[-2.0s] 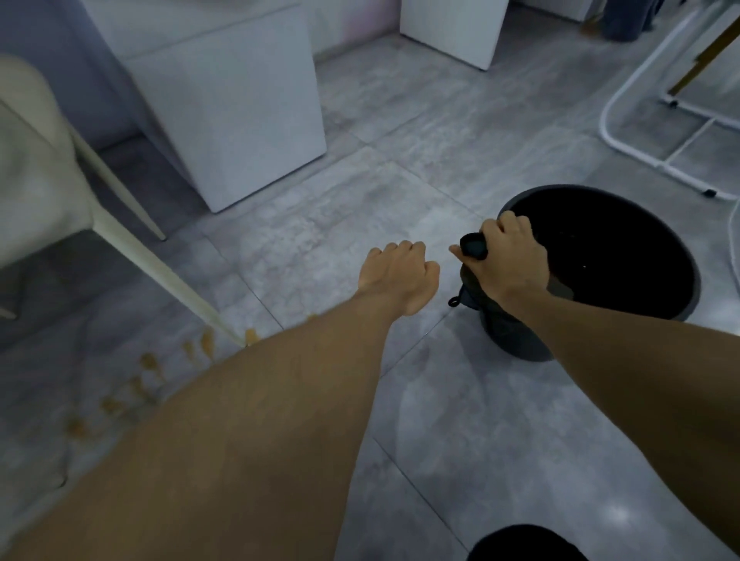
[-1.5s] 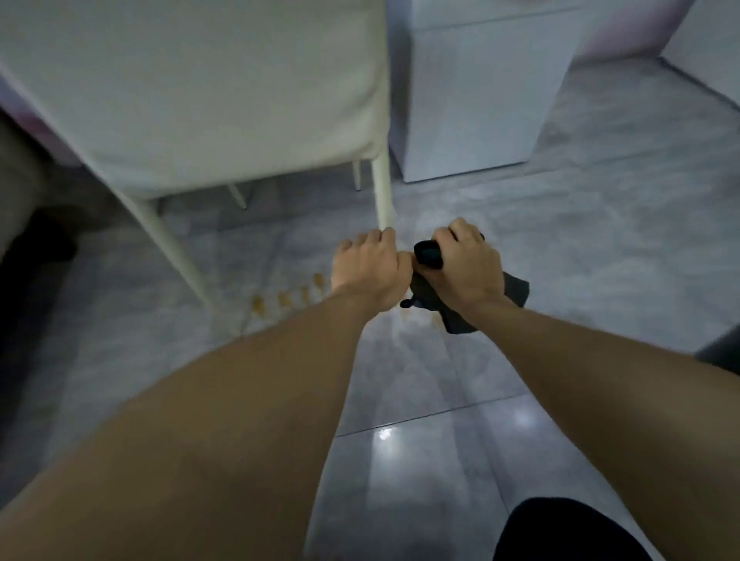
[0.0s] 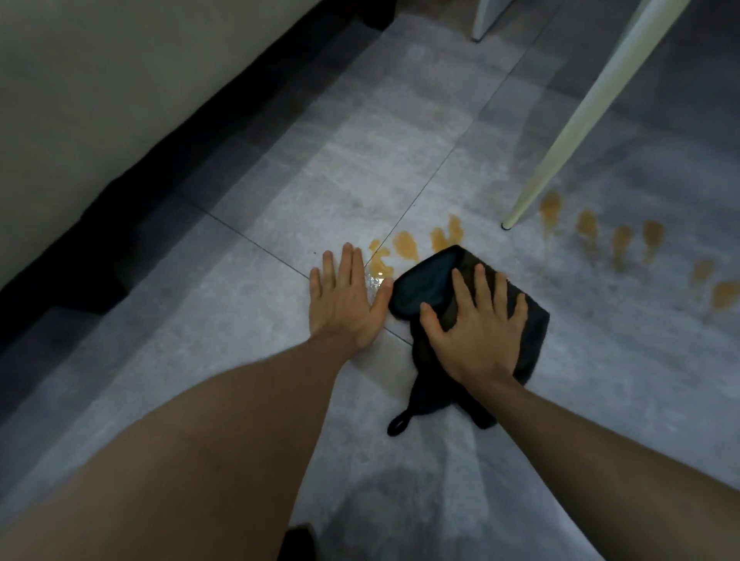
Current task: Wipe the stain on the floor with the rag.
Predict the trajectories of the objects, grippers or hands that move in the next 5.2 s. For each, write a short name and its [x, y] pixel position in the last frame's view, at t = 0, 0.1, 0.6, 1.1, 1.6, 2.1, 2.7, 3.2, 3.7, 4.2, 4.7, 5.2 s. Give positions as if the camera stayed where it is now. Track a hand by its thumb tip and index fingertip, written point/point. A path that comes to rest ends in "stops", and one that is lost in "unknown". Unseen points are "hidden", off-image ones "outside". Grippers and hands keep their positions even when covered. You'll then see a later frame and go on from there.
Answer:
dark green rag with hanging loop: [465, 333] [462, 308] [440, 256] [424, 242] [415, 255] [431, 243] [435, 308] [479, 320] [535, 333] [603, 323] [636, 268] [607, 227]
left hand: [386, 278]/[353, 246] [388, 273]/[352, 242] [385, 269]/[342, 240] [388, 269]/[346, 238] [384, 266]/[348, 236] [374, 266]/[353, 237] [377, 265]/[351, 234] [372, 266]/[356, 239] [377, 277]/[372, 241] [525, 262]/[493, 222] [538, 249]/[499, 209] [531, 245]/[497, 207]
right hand: [428, 302]/[462, 272] [422, 277]/[457, 251] [403, 233]/[441, 209] [385, 226]/[410, 199] [376, 240]/[393, 214] [397, 224]/[419, 201] [397, 291]/[408, 262] [444, 298]/[457, 271] [496, 303]/[514, 277] [563, 287]/[584, 267] [600, 234]/[627, 222] [572, 200]/[593, 187]

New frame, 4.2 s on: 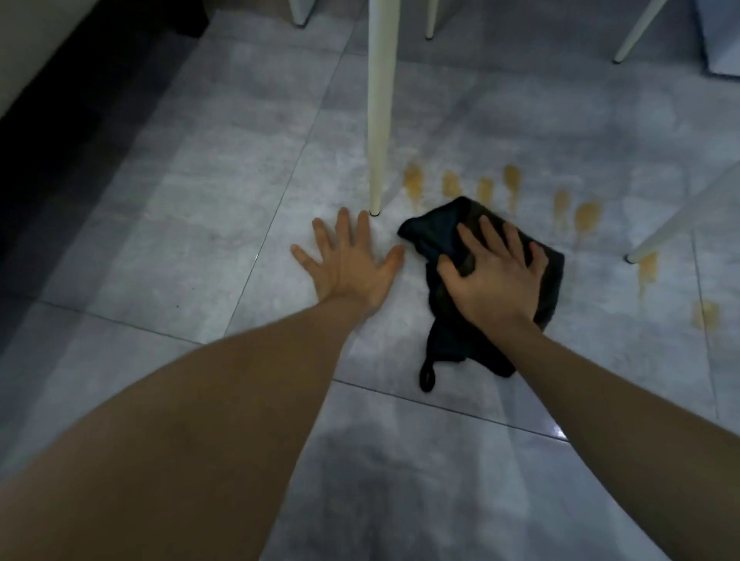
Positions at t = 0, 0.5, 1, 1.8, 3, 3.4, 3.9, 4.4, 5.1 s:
dark green rag with hanging loop: [483, 283] [501, 222] [468, 189] [472, 229] [531, 237] [523, 251] [585, 345] [675, 352] [683, 298]
left hand: [399, 244]/[360, 211] [408, 226]/[362, 196] [402, 224]/[360, 194] [393, 227]/[352, 199] [468, 240]/[457, 202] [458, 239]/[453, 204] [466, 238]/[461, 212] [595, 273]/[585, 237] [612, 275]/[588, 231]
right hand: [441, 258]/[459, 230] [463, 193]/[487, 173] [430, 166]/[449, 147] [435, 206]/[449, 185] [503, 207]/[525, 186] [493, 225]/[509, 205] [559, 309]/[577, 284] [652, 306]/[670, 286] [667, 256]/[684, 241]

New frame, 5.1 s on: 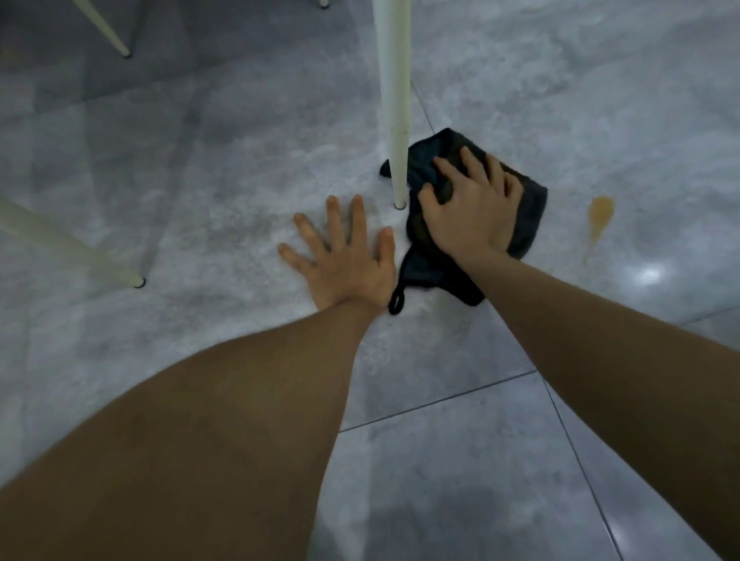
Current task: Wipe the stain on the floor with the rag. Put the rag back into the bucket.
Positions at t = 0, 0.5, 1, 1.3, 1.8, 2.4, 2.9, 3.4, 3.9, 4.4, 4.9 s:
dark green rag with hanging loop: [461, 215] [504, 247] [642, 270] [613, 297] [558, 318] [469, 365] [363, 393] [267, 433] [247, 417] [357, 364] outside
left hand: [387, 230]/[353, 196] [383, 229]/[355, 201] [504, 261]/[470, 216] [495, 255]/[467, 212] [464, 258]/[452, 211] [300, 296]/[275, 261] [211, 351]/[202, 321] [117, 420]/[97, 383] [203, 393]/[164, 371] [338, 300]/[318, 281] outside
right hand: [426, 187]/[441, 162] [461, 218]/[477, 190] [606, 227]/[630, 206] [571, 262]/[586, 232] [513, 286]/[521, 252] [421, 345]/[423, 304] [312, 388]/[309, 345] [202, 447]/[201, 400] [215, 346]/[245, 303] [351, 287]/[383, 292] outside

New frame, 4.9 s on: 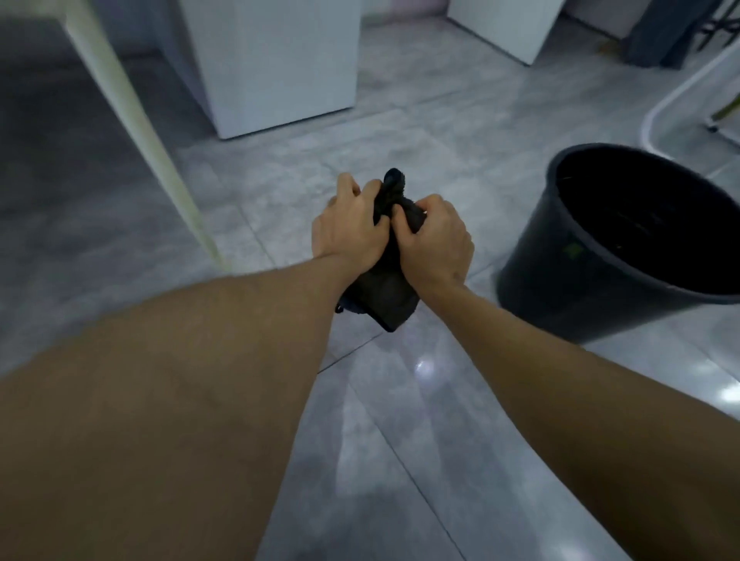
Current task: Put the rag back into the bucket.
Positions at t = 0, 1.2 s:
dark green rag with hanging loop: [384, 260] [575, 217]
left hand: [382, 213]/[374, 192] [472, 185]/[472, 170]
right hand: [400, 204]/[415, 219] [507, 148]/[501, 152]

